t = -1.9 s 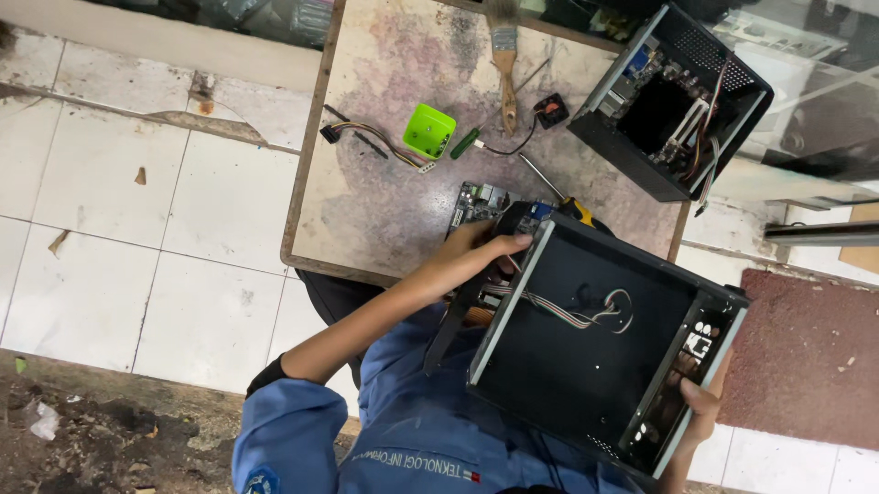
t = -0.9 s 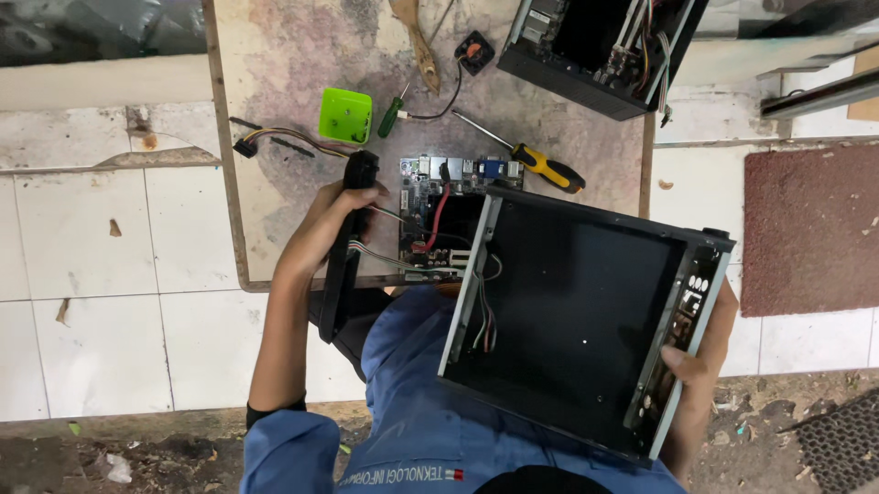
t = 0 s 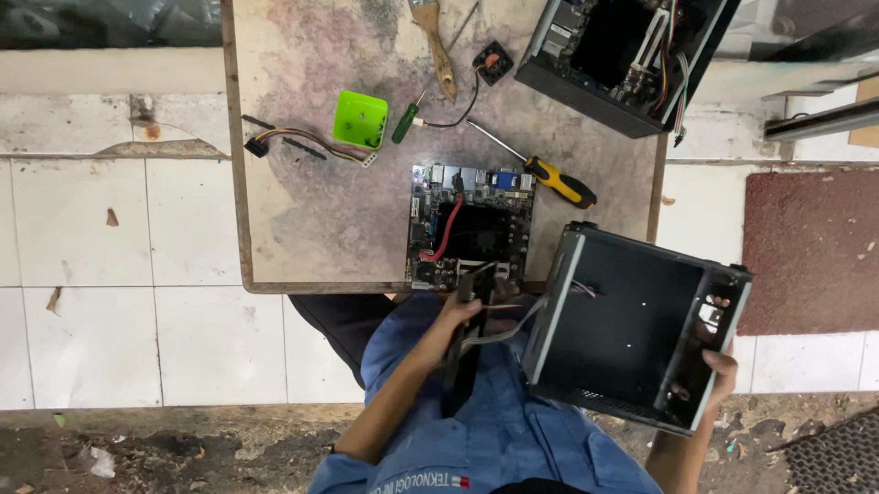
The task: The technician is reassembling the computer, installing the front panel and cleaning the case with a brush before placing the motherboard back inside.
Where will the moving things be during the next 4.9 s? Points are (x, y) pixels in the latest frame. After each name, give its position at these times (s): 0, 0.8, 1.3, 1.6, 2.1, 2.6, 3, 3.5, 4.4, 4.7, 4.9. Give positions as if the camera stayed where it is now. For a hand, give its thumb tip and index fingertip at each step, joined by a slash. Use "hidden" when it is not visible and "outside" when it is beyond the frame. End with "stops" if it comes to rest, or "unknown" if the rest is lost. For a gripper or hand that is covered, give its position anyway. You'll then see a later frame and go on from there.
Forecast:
empty black computer case: (636, 329) (306, 273) (263, 262) (263, 262) (263, 262) (280, 250) (241, 274) stops
black front panel with wires: (466, 340) (236, 339) (253, 321) (246, 312) (156, 312) outside outside (204, 347) (239, 338) (278, 298) (230, 339)
wooden-handled paintbrush: (434, 34) (434, 34) (434, 34) (434, 34) (434, 34) (434, 34) (434, 34) outside (275, 328) (244, 337) (241, 382)
left hand: (480, 311)/(490, 294) (216, 301)/(236, 299) (241, 279)/(231, 277) (228, 276)/(220, 271) (150, 282)/(167, 266) outside outside (104, 341)/(222, 248) (175, 335)/(179, 271) (218, 301)/(239, 266) (154, 311)/(203, 258)
right hand: (709, 361)/(710, 321) (372, 248)/(378, 216) (276, 266)/(252, 244) (259, 278)/(269, 273) (258, 256)/(269, 262) (283, 276)/(250, 202) (336, 145)/(324, 144) (454, 25)/(460, 20) (277, 343)/(256, 346) (210, 403)/(193, 404) (227, 396)/(211, 403)

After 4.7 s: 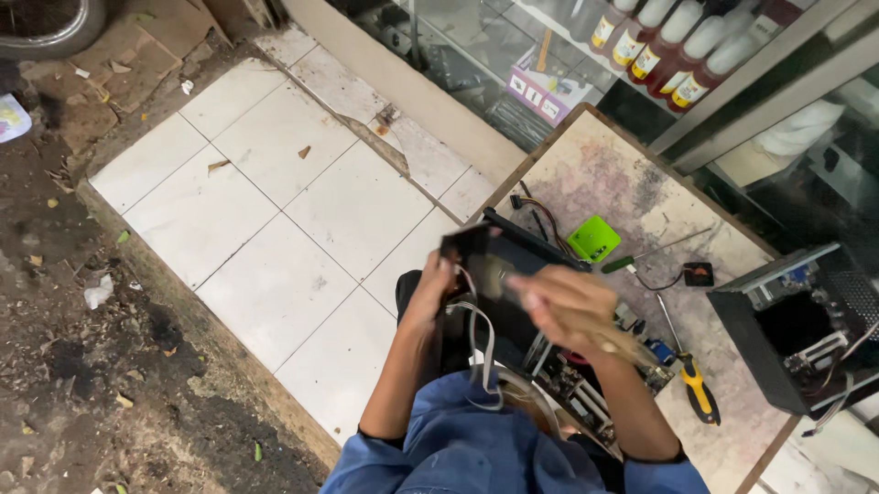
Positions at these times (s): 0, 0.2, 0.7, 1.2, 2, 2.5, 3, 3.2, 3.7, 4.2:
black front panel with wires: (471, 299) (459, 299) (450, 294) (427, 268) (417, 291) (447, 298) (448, 282) (472, 291) (469, 302) (486, 305)
wooden-handled paintbrush: (549, 309) (503, 332) (531, 317) (506, 337) (522, 327) (546, 330) (562, 378) (560, 378) (555, 369) (568, 343)
left hand: (448, 270)/(458, 259) (457, 249)/(481, 242) (450, 271)/(454, 247) (376, 249)/(425, 202) (360, 325)/(375, 242) (393, 332)/(434, 245) (395, 285)/(443, 223) (425, 284)/(487, 238) (412, 280)/(494, 246) (444, 293)/(509, 258)
right hand: (492, 327)/(481, 319) (493, 332)/(478, 327) (519, 329)/(511, 314) (494, 343)/(485, 331) (498, 322)/(491, 327) (525, 316)/(517, 314) (541, 362)/(533, 350) (543, 363)/(538, 341) (566, 382)/(551, 360) (553, 337)/(543, 327)

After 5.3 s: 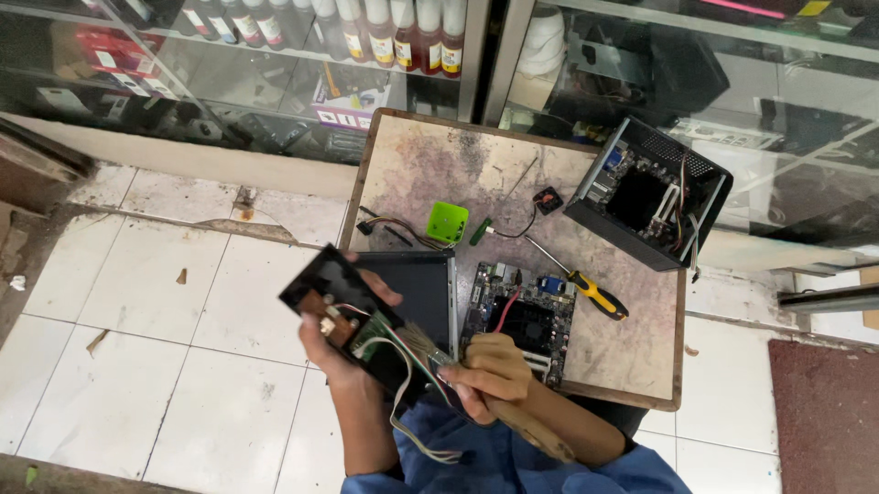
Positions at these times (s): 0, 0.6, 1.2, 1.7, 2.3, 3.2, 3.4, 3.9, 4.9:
black front panel with wires: (357, 329) (389, 321) (430, 354) (285, 427) (223, 372) (177, 400) (182, 398) (238, 372) (249, 378)
wooden-handled paintbrush: (474, 388) (510, 396) (536, 442) (589, 197) (513, 205) stops
left hand: (311, 325)/(355, 266) (340, 329)/(386, 260) (418, 342)/(447, 310) (262, 393)/(309, 363) (233, 302)/(238, 309) (141, 361)/(190, 343) (159, 359)/(197, 340) (235, 327)/(246, 324) (253, 330)/(264, 335)
right hand: (465, 387)/(439, 376) (523, 355)/(506, 348) (516, 445)/(489, 435) (585, 186)/(567, 194) (453, 177)/(459, 173) (297, 300)/(306, 315) (287, 296)/(288, 302) (310, 286)/(319, 295) (306, 287)/(315, 292)

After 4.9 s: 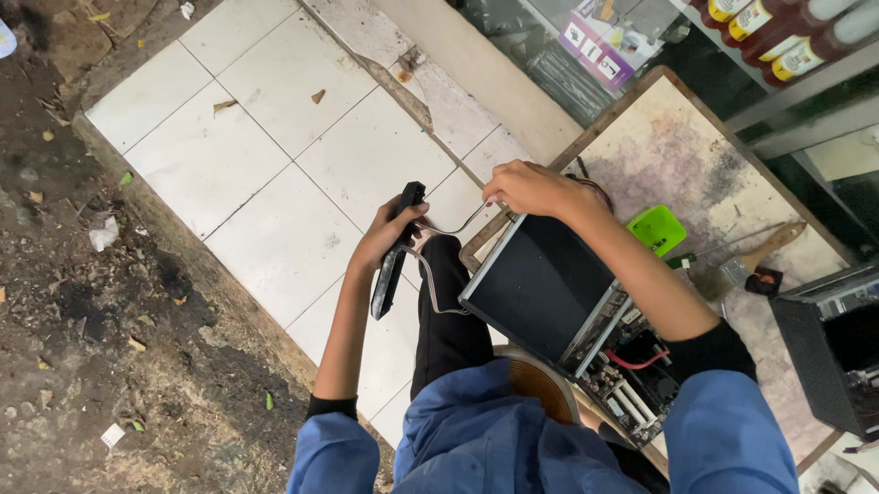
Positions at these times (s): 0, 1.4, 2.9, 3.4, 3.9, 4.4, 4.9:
black front panel with wires: (396, 250) (417, 253) (455, 188) (500, 166) (512, 153) (509, 156) (491, 193)
left hand: (430, 213)/(425, 219) (452, 215)/(444, 219) (504, 158)/(489, 172) (561, 160)/(540, 153) (567, 157)/(540, 148) (566, 149)/(538, 150) (552, 176)/(526, 176)
right hand: (493, 204)/(494, 213) (491, 244)/(511, 234) (546, 250)/(547, 250) (565, 250)/(575, 246) (480, 225)/(486, 235) (486, 220)/(494, 229) (563, 239)/(572, 252)

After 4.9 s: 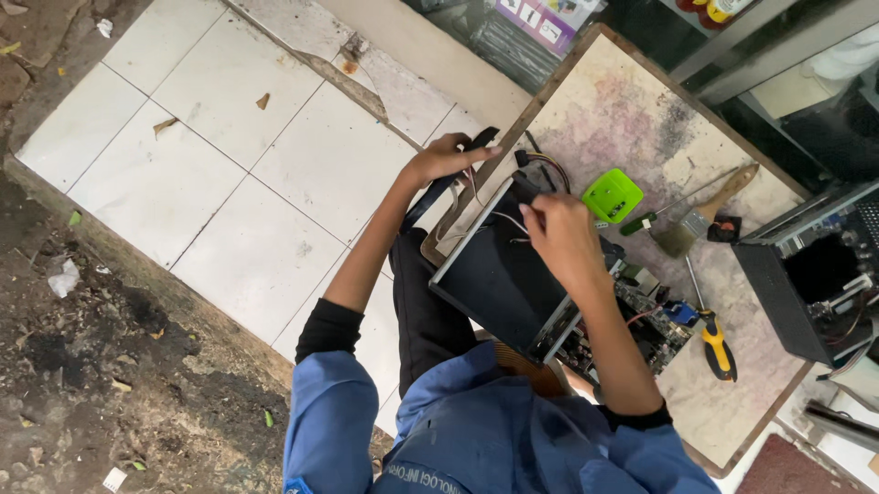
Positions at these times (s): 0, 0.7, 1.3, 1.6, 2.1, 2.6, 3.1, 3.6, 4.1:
black front panel with wires: (445, 181) (454, 180) (467, 227) (484, 225) (482, 228) (473, 225) (478, 223) stops
left hand: (503, 156)/(479, 158) (512, 154)/(495, 161) (535, 201)/(503, 185) (513, 241)/(477, 199) (479, 254)/(480, 204) (473, 253)/(480, 206) (474, 252)/(484, 210) (490, 267)/(492, 212) (477, 253)/(490, 208)
right hand: (522, 219)/(534, 231) (501, 257)/(510, 256) (574, 310)/(583, 320) (598, 304)/(607, 311) (587, 317)/(595, 322) (547, 322)/(555, 333) (549, 312)/(557, 326) (538, 313)/(551, 321) (663, 290)/(665, 287)

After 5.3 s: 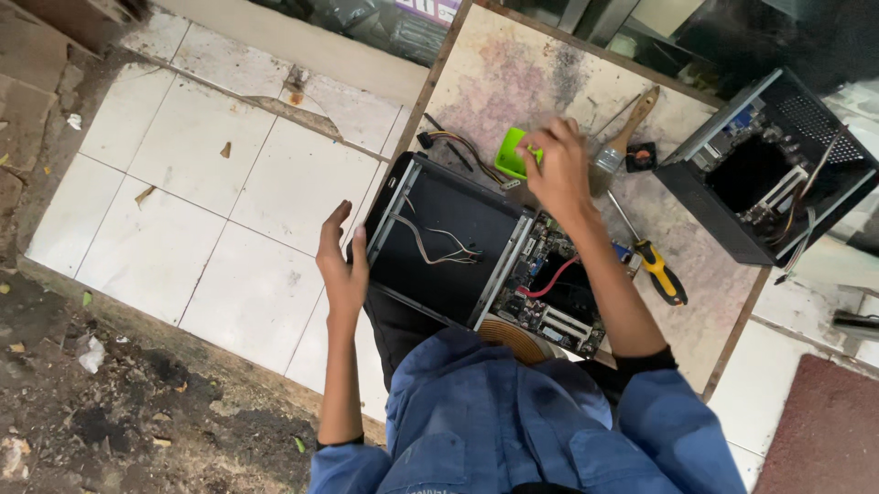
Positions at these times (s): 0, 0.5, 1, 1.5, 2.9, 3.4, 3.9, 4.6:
wooden-handled paintbrush: (619, 140) (619, 140) (619, 140) (627, 173) (604, 187) stops
long green-handled screwdriver: (596, 134) (596, 134) (587, 146) (700, 187) (527, 282) (536, 292) (535, 292) (531, 282)
small black cooling fan: (640, 156) (640, 156) (640, 156) (606, 196) (568, 205) stops
tiny metal screw: hidden (526, 304) (498, 271) (473, 242) (468, 228) (477, 228) (484, 227) (479, 219)
left hand: (358, 234)/(350, 211) (527, 321)/(531, 305) (480, 293)/(486, 290) (470, 252)/(481, 246) (467, 235)/(473, 231) (476, 239)/(478, 221) (472, 236)/(485, 222) (386, 231)/(377, 206)
right hand: (518, 158)/(525, 157) (534, 312)/(528, 316) (557, 164)/(583, 177) (663, 229)/(648, 232) (562, 317)/(557, 307) (556, 318)/(549, 310) (554, 315)/(551, 309) (555, 311)/(546, 302)

